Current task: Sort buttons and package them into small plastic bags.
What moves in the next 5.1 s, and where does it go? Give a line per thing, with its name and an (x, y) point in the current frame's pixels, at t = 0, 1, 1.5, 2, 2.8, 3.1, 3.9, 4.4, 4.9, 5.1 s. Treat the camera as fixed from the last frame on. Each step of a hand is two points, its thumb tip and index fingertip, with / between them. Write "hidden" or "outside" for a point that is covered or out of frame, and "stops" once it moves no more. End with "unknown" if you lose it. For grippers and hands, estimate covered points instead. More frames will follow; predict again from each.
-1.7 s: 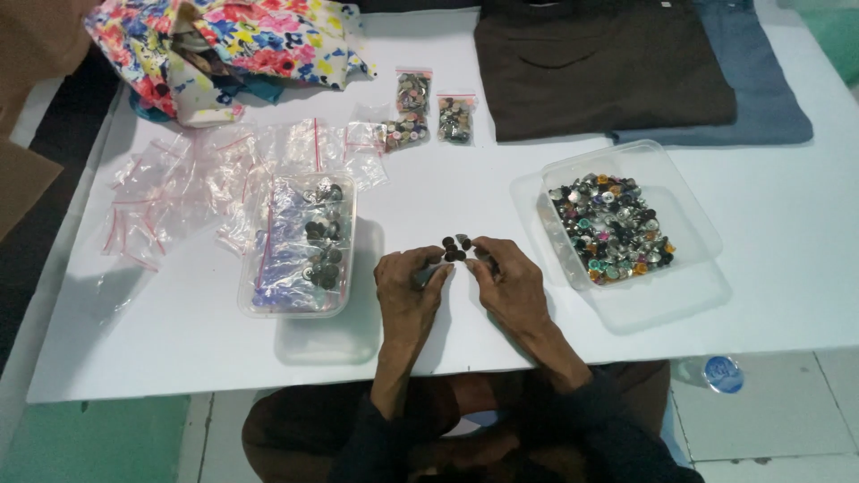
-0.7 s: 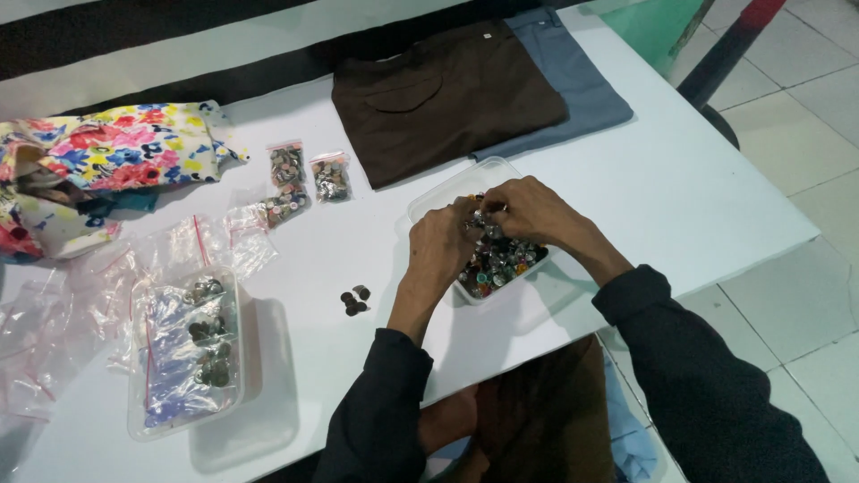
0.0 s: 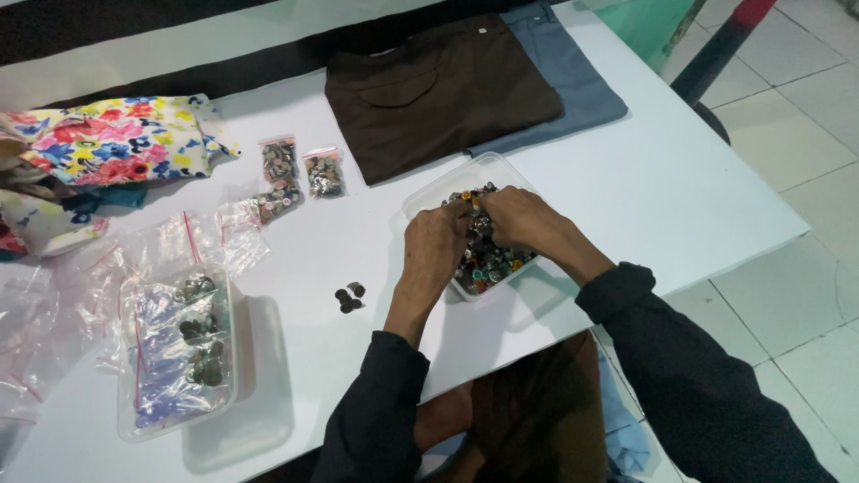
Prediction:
left hand: (463, 221)/(472, 213) (459, 226)/(470, 210) (460, 212)/(472, 201) (462, 223)/(469, 198) (465, 222)/(474, 199) (480, 219)/(481, 207) (463, 205)/(466, 196) (464, 216)/(467, 206) (461, 220)/(469, 205) (475, 226)/(478, 200)
right hand: (496, 220)/(495, 219) (496, 222)/(488, 219) (492, 217)/(489, 213) (517, 222)/(512, 221) (485, 210)/(480, 210) (482, 208)/(475, 211) (495, 205)/(484, 197) (512, 197)/(499, 194) (507, 220)/(502, 220) (495, 211)/(492, 217)

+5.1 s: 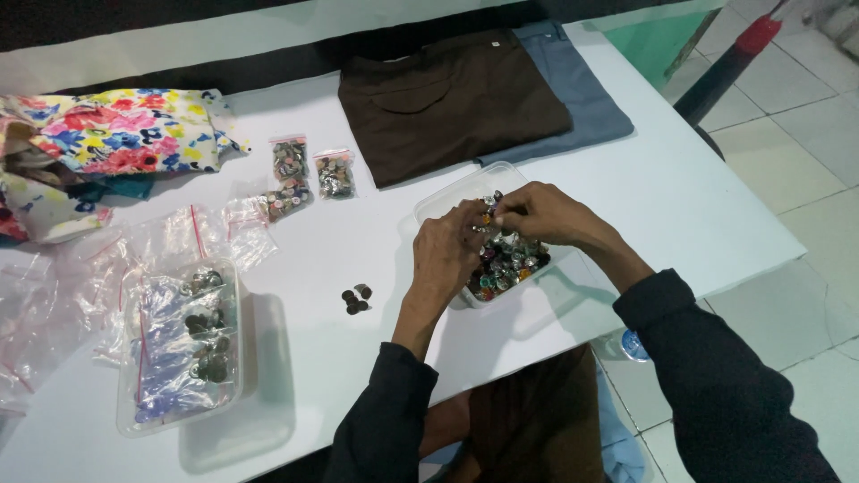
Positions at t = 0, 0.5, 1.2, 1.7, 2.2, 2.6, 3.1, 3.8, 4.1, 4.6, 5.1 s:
left hand: (480, 234)/(484, 209) (485, 229)/(493, 221) (480, 225)/(484, 224) (476, 232)/(483, 221) (485, 241)/(490, 228) (480, 239)/(488, 231) (480, 240)/(485, 232) (477, 240)/(484, 233) (479, 239)/(484, 233) (480, 238)/(484, 231) (477, 226)/(479, 217)
right hand: (499, 220)/(495, 226) (496, 220)/(491, 234) (503, 232)/(492, 233) (506, 226)/(495, 216) (504, 222)/(494, 221) (518, 228)/(511, 227) (506, 221)/(502, 222) (519, 224)/(519, 225) (527, 217)/(523, 222) (526, 244)/(531, 237) (522, 218)/(508, 221)

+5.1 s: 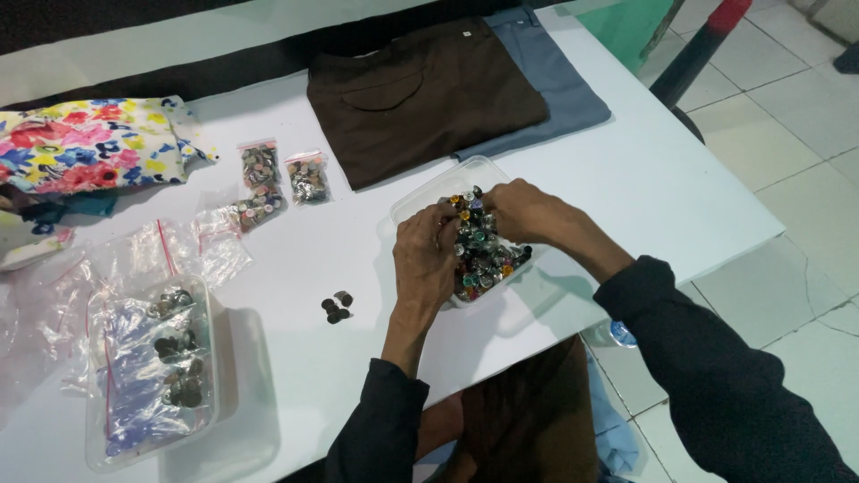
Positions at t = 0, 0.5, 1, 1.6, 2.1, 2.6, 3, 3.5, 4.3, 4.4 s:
left hand: (454, 222)/(455, 212) (452, 221)/(454, 211) (454, 221)/(453, 210) (455, 222)/(456, 212) (464, 227)/(465, 216) (426, 260)/(420, 252) (334, 348)/(327, 343) (324, 352)/(318, 342) (316, 358)/(314, 343) (317, 358)/(314, 345)
right hand: (500, 211)/(487, 214) (503, 213)/(490, 215) (484, 228)/(469, 233) (490, 225)/(483, 220) (495, 226)/(491, 220) (452, 233)/(448, 226) (352, 337)/(341, 334) (346, 340)/(342, 323) stops

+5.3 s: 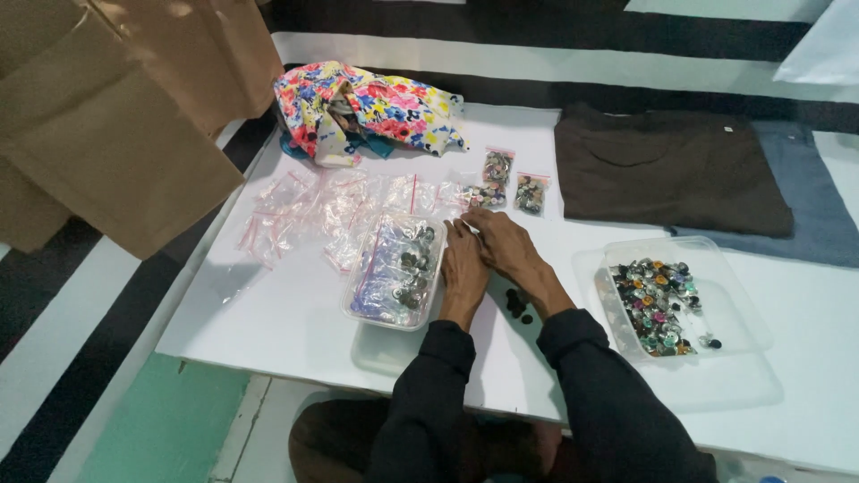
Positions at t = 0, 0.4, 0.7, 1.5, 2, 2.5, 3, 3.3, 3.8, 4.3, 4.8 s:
small clear zip bag: (456, 221) (470, 230) (496, 237) (544, 233) (515, 229) (510, 243) (506, 241) (513, 246) (526, 282) (539, 286) (542, 291)
left hand: (481, 252)/(460, 222) (478, 253)/(481, 240) (492, 233)/(491, 228) (531, 254)/(526, 251) (537, 244)/(535, 241) (539, 257)/(535, 258) (522, 268)/(531, 260) (519, 270)/(528, 261) (514, 275)/(520, 260) (530, 296)/(529, 281) (535, 298)/(537, 289)
right hand: (479, 234)/(464, 221) (482, 235)/(473, 228) (498, 235)/(502, 234) (564, 219)/(565, 218) (536, 264)/(538, 239) (547, 257)/(537, 255) (531, 269)/(532, 242) (534, 273)/(533, 248) (547, 303)/(526, 285) (561, 297)/(548, 287) (558, 299)/(550, 291)

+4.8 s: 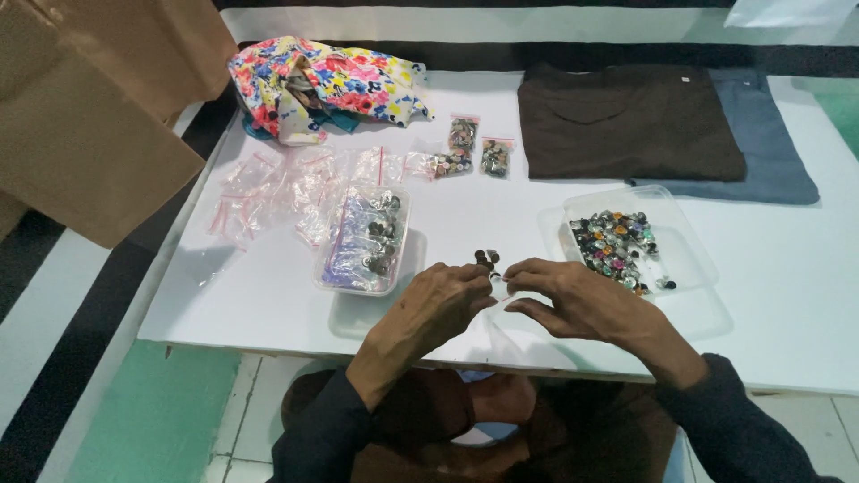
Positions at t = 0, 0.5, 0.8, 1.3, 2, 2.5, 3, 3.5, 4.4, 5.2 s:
small clear zip bag: (497, 295) (464, 261) (442, 252) (449, 260) (461, 265) (452, 264) (451, 266) (456, 272) (447, 263) (440, 261)
bunch of dark buttons: (487, 260) (487, 260) (487, 256) (486, 257) (468, 253) (482, 258) (484, 261) (465, 256) (476, 256) (472, 253)
left hand: (491, 302)/(493, 292) (452, 258)/(456, 258) (442, 254)/(446, 256) (438, 268)/(446, 259) (455, 265)/(458, 255) (445, 262)/(451, 255) (445, 261)/(450, 257) (452, 261)/(455, 257) (443, 257)/(440, 255) (433, 256)/(432, 253)
right hand: (511, 305)/(503, 296) (490, 281)/(474, 240) (495, 276)/(482, 260) (497, 277)/(490, 272) (475, 260)/(465, 246) (505, 240)/(493, 229) (500, 258)/(492, 249) (472, 253)/(464, 234) (485, 269)/(485, 255) (483, 245)/(475, 234)

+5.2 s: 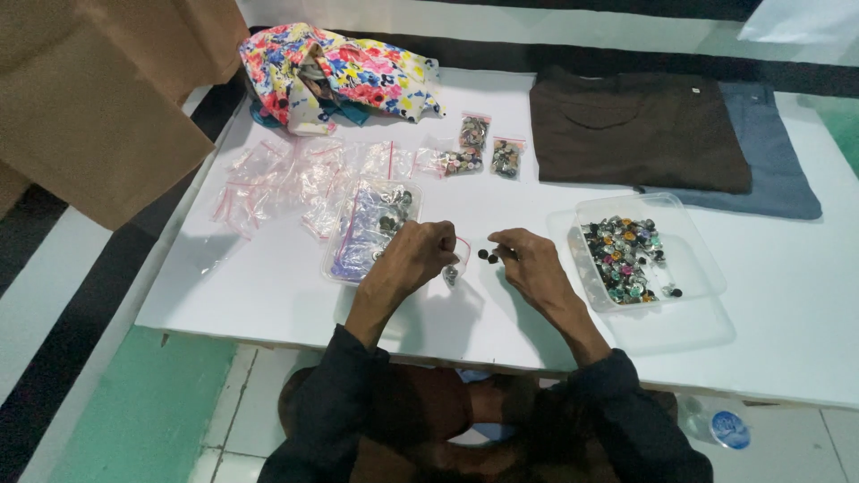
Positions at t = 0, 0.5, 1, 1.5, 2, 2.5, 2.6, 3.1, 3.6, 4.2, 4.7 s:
small clear zip bag: (456, 262) (459, 264) (461, 266) (474, 258) (479, 266) (462, 243) (460, 240) (390, 194) (380, 198) (385, 198) (387, 196)
bunch of dark buttons: (489, 255) (451, 277) (456, 279) (480, 270) (478, 275) (468, 259) (466, 254) (405, 199) (391, 204) (393, 200) (398, 200)
left hand: (449, 256)/(448, 253) (457, 256)/(451, 259) (461, 258)/(457, 260) (469, 263)/(461, 205) (473, 258)/(472, 254) (439, 229)/(438, 235) (434, 230)/(433, 234) (368, 191)/(362, 193) (364, 193)/(363, 172) stops
right hand: (499, 247)/(491, 236) (495, 254)/(493, 241) (482, 257)/(468, 234) (492, 255)/(488, 223) (485, 262)/(479, 259) (477, 252)/(477, 227) (474, 250)/(473, 231) (413, 192)/(413, 175) (395, 220)/(396, 194) (401, 218)/(398, 192) (403, 217)/(400, 187)

